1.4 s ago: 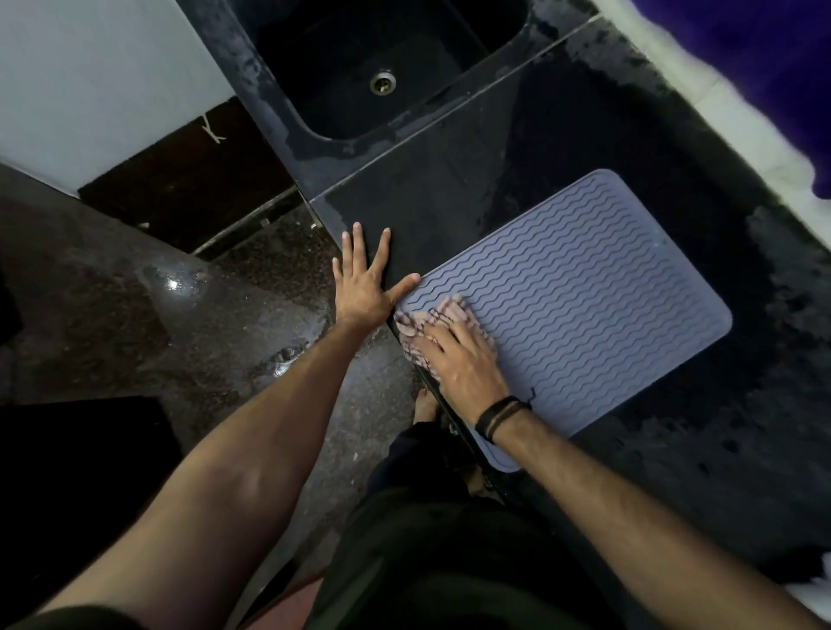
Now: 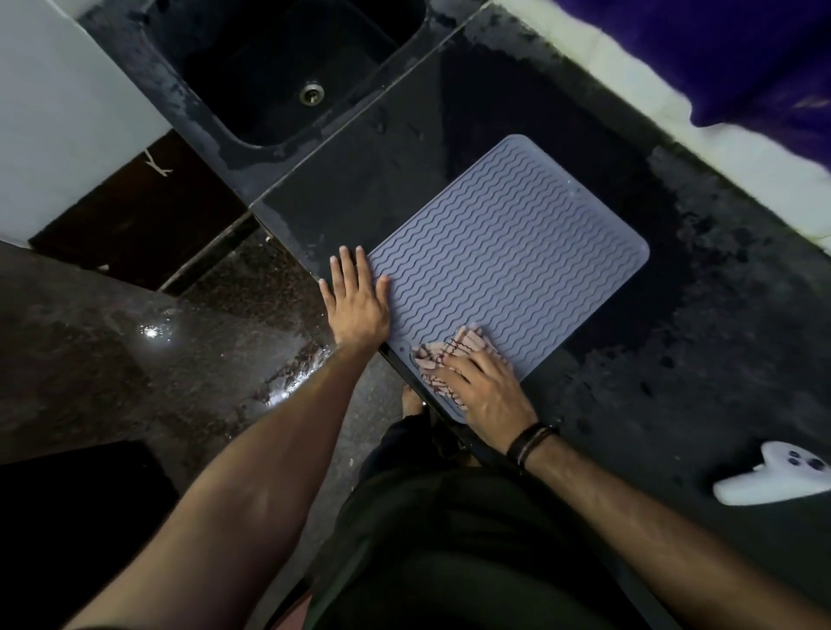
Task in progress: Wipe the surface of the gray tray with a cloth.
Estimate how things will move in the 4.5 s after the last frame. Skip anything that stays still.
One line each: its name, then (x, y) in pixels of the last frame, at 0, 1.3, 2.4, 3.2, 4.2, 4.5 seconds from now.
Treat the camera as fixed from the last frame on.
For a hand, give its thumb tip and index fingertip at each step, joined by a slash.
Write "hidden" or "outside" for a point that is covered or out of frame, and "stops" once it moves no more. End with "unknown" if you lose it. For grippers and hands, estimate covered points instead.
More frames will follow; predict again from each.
pink checkered cloth: (454, 360) (427, 234) (535, 129) (573, 174) (630, 212) (655, 242)
left hand: (384, 276)/(356, 253) (409, 251)/(388, 219) (446, 235)/(444, 202) (455, 242)/(446, 201) (526, 232)/(515, 192) (526, 232)/(517, 192)
right hand: (473, 391)/(441, 370) (448, 243)/(420, 228) (537, 142)/(525, 123) (571, 197)/(569, 160) (620, 227)/(613, 201) (646, 262)/(640, 228)

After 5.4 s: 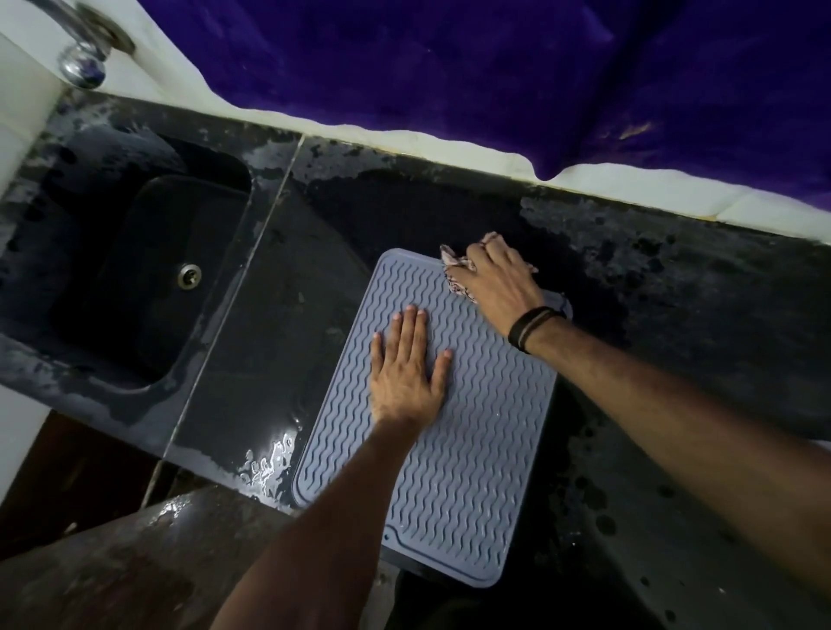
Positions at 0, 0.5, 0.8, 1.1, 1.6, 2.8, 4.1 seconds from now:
pink checkered cloth: (476, 264) (436, 243) (450, 246) (424, 243) (418, 242) (449, 249) (582, 302)
right hand: (484, 282)/(458, 260) (431, 257)/(421, 253) (441, 259)/(431, 249) (420, 255)/(408, 248) (407, 256)/(400, 251) (434, 263)/(425, 250) (586, 323)/(566, 295)

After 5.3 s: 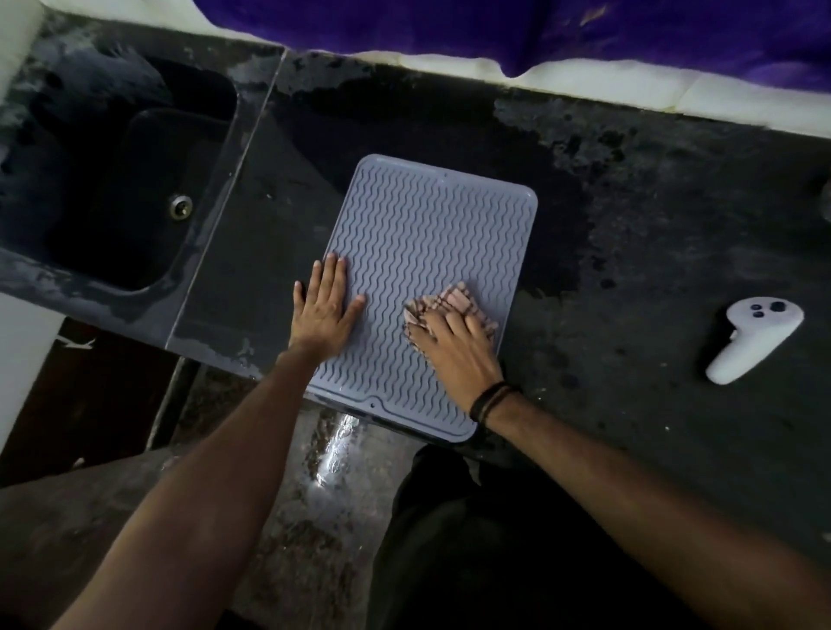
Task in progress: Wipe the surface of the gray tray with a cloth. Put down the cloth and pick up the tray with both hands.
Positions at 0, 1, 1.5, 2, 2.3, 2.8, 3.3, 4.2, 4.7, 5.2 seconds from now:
pink checkered cloth: (448, 314) (387, 303) (356, 151) (337, 100) (331, 106) stops
gray ribbed tray: (421, 292) (421, 292) (421, 292) (421, 292) (421, 292) (417, 307) (377, 300) (300, 264) (297, 271) (297, 271)
left hand: (361, 297)/(339, 259) (357, 293)/(338, 254) (330, 241)/(309, 207) (322, 205)/(307, 183) (326, 213)/(323, 218) (344, 244)/(333, 249) (313, 234)/(306, 243) (231, 214)/(229, 221) (232, 220)/(229, 228) (267, 224)/(258, 181)
right hand: (441, 346)/(421, 327) (398, 314)/(365, 288) (328, 125)/(336, 118) (303, 150)/(299, 101) (340, 130)/(360, 93) (462, 262)/(520, 271) (457, 252)/(458, 261) (375, 236)/(394, 241) (374, 242)/(390, 245) (322, 247)/(352, 211)

